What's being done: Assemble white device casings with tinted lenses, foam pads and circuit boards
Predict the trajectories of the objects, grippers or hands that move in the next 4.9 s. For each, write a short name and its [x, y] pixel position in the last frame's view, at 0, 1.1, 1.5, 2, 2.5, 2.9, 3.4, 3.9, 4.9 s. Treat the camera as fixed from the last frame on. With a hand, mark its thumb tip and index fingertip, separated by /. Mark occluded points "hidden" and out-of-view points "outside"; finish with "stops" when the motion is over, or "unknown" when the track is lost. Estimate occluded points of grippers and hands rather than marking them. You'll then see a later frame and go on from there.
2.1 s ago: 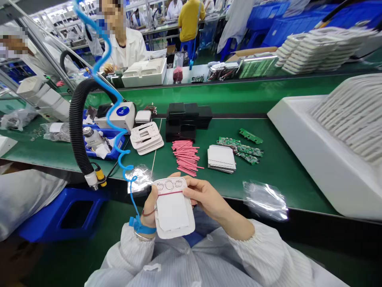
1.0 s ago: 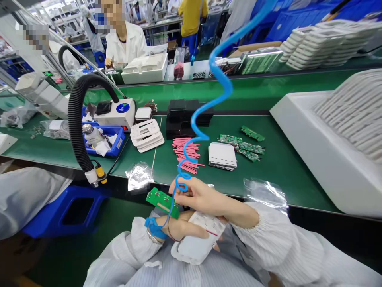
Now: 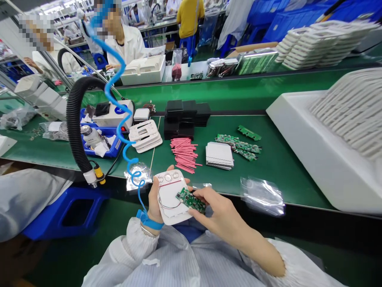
white device casing with display: [173, 197] [180, 211] [205, 222] [172, 168] [170, 165] [170, 166] [184, 181] [190, 189] [192, 190]
green circuit board: [191, 200] [183, 193] [195, 193] hidden hidden hidden hidden hidden hidden
clear protective film: hidden hidden hidden [205, 188] [205, 188] [182, 206] [212, 176] [193, 182] [194, 184]
left hand: [156, 175]/[172, 167] [169, 187]/[186, 179] [174, 188]/[170, 168] [175, 179]/[172, 172] [174, 173]/[172, 165] [174, 173]/[171, 165] [187, 190]/[184, 183] [193, 200]/[191, 191] [194, 201]/[192, 192]
right hand: [192, 208]/[193, 199] [186, 200]/[179, 189] [196, 190]/[196, 186] [227, 194]/[237, 198] [214, 226]/[225, 230] [190, 219]/[195, 227] [218, 179]/[217, 181] [202, 177]/[201, 182] [200, 177]/[200, 182]

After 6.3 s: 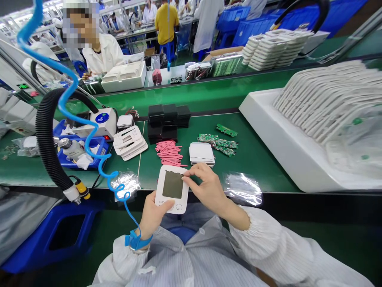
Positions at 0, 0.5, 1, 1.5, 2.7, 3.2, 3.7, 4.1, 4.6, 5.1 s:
white device casing with display: [172, 189] [167, 184] [169, 189] [170, 189] [194, 165] [203, 98] [187, 86] stops
green circuit board: hidden hidden hidden hidden [181, 146] [204, 93] [186, 80] stops
clear protective film: [173, 184] [169, 191] [172, 183] [172, 184] hidden hidden hidden hidden hidden hidden
dark tinted lens: hidden hidden hidden hidden hidden hidden hidden hidden [168, 131] [166, 194]
left hand: [175, 201]/[173, 191] [170, 195]/[169, 189] [174, 199]/[171, 190] [174, 200]/[172, 191] [167, 183]/[154, 169] [157, 174]/[156, 168] [158, 173]/[158, 169] [157, 175]/[158, 172] [156, 182]/[152, 171] [162, 199]/[161, 174]
right hand: [185, 175]/[186, 178] [181, 198]/[180, 207] [180, 178]/[182, 181] [180, 178]/[181, 182] [208, 163]/[214, 173] [207, 93]/[207, 95] [192, 107]/[188, 109] [173, 139]/[169, 134] [175, 135]/[173, 135] [167, 192]/[166, 176]

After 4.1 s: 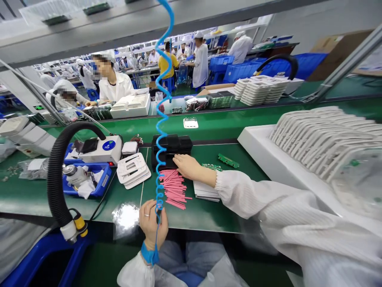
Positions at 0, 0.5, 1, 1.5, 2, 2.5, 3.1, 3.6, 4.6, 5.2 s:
dark tinted lens: hidden [173, 161] [172, 236] [179, 240] [160, 229] [172, 234] [188, 262] [187, 253] [208, 242] [214, 259]
clear protective film: hidden hidden hidden hidden [181, 231] [198, 244] hidden hidden [196, 235] [196, 235]
white casing frame with window: [132, 167] [132, 167] [132, 167] [132, 167] [132, 167] [132, 167] [132, 167] [132, 167] [133, 168] [166, 213]
left hand: [162, 209]/[162, 205] [162, 220]/[157, 206] [169, 245]/[166, 210] [182, 261]/[179, 221] [157, 238]/[155, 210] [184, 255]/[165, 210] [178, 232]/[180, 233] [176, 233]/[180, 226] [130, 184]/[128, 176] [164, 231]/[173, 228]
right hand: [177, 169]/[173, 163] [180, 166]/[177, 165] [174, 233]/[171, 212] [173, 240]/[173, 231] [190, 223]/[193, 230] [199, 253]/[192, 229] [200, 275]/[178, 237] [187, 267]/[178, 228] [213, 232]/[194, 218] [224, 246]/[192, 233]

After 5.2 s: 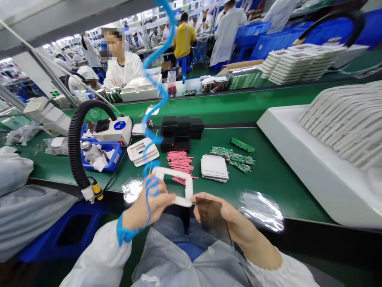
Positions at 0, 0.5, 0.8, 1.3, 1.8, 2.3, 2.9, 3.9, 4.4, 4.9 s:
dark tinted lens: [214, 221] [191, 236] [188, 195] [180, 192] [174, 195] [172, 195] [170, 193] [170, 192] [148, 180] [161, 193]
white casing frame with window: [171, 187] [159, 194] [170, 192] [177, 191] [173, 192] [173, 192] [172, 191] [171, 192] [154, 179] [163, 193]
white rectangular pad: [214, 165] [214, 165] [214, 165] [214, 165] [214, 165] [214, 165] [216, 162] [184, 207] [159, 190] [179, 206]
left hand: [169, 199]/[177, 197] [156, 201]/[169, 176] [159, 197]/[179, 180] [167, 196]/[182, 180] [153, 184]/[186, 185] [153, 185]/[184, 186] [164, 196]/[182, 189] [176, 204]/[180, 191] [147, 188]/[155, 170] [169, 209]/[181, 190]
right hand: [224, 210]/[194, 201] [200, 249]/[177, 219] [182, 198]/[192, 176] [170, 195]/[182, 181] [210, 185]/[207, 189] [240, 175]/[239, 181] [213, 172]/[216, 157] [175, 226]/[177, 192] [271, 202]/[272, 212] [197, 199]/[179, 225]

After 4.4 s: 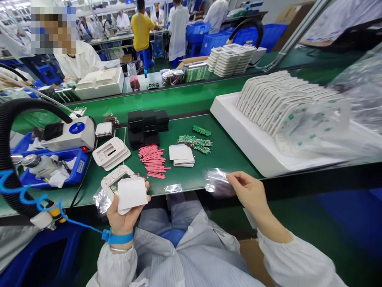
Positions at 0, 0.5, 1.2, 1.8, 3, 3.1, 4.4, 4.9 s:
dark tinted lens: [118, 186] [135, 194] [80, 250] outside [68, 253] [71, 263] [146, 209] [145, 210]
white casing frame with window: [118, 184] [134, 193] [78, 249] outside [67, 252] [70, 262] [145, 206] [145, 207]
white rectangular pad: [132, 193] [154, 202] [130, 227] [77, 237] [102, 255] [106, 254] [184, 190] [182, 191]
left hand: [117, 195]/[126, 173] [144, 209]/[155, 186] unknown
right hand: [225, 175]/[227, 182] [170, 190]/[157, 221] [139, 213]/[125, 239] [91, 223]/[71, 248] [112, 237]/[97, 270] [116, 237]/[100, 272] [200, 193]/[171, 189] [197, 194]/[170, 190]

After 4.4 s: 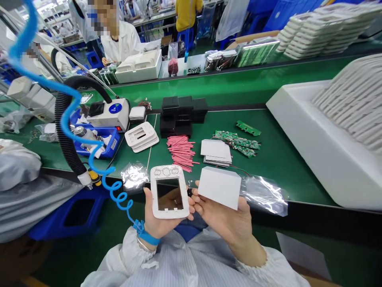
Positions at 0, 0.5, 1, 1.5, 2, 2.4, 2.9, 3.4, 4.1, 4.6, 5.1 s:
dark tinted lens: [169, 195] [168, 195] [169, 207] hidden hidden hidden hidden hidden hidden hidden hidden
white casing frame with window: [169, 191] [168, 192] [174, 191] [174, 190] [170, 186] [171, 186] [172, 185] [164, 202] [162, 201] [158, 200] [158, 199]
white rectangular pad: [220, 187] [217, 188] [174, 192] [174, 190] [169, 187] [171, 189] [171, 190] [165, 207] [163, 205] [158, 203] [158, 202]
left hand: [145, 186]/[187, 190] [145, 186]/[187, 190] [154, 184]/[185, 184] [152, 181]/[183, 179] [147, 180]/[185, 183] [149, 183]/[183, 180] [150, 181]/[182, 178] [144, 186]/[172, 174] [158, 189]/[162, 171] [143, 177]/[158, 167] [144, 176]/[158, 167]
right hand: [240, 195]/[200, 182] [236, 196]/[198, 183] [180, 209]/[175, 177] [179, 197]/[176, 181] [203, 189]/[206, 201] [179, 200]/[180, 175] [184, 193]/[181, 178] [181, 174]/[177, 167] [183, 154]/[181, 156] [183, 155]/[181, 157] [184, 157]/[181, 159]

